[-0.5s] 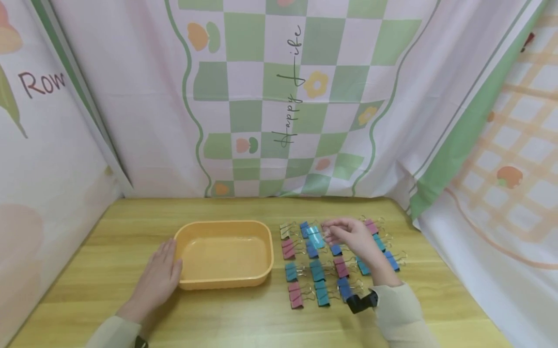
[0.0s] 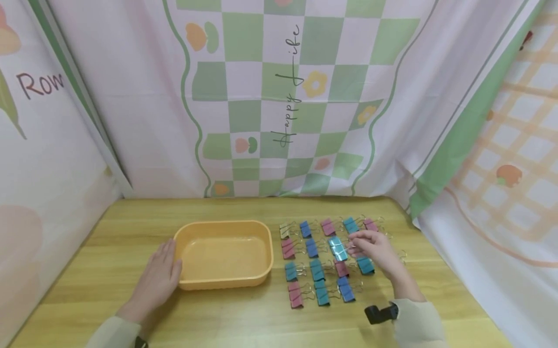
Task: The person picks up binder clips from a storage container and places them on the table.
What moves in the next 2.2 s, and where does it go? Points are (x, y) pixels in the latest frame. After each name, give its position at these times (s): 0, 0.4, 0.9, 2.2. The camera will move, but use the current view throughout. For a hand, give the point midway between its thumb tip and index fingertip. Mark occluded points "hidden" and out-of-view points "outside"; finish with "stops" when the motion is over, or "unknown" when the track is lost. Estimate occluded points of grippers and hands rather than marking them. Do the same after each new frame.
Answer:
teal binder clip: (337, 248) (362, 259) (372, 282) (370, 286)
right hand: (362, 238) (385, 249) (394, 273) (390, 272)

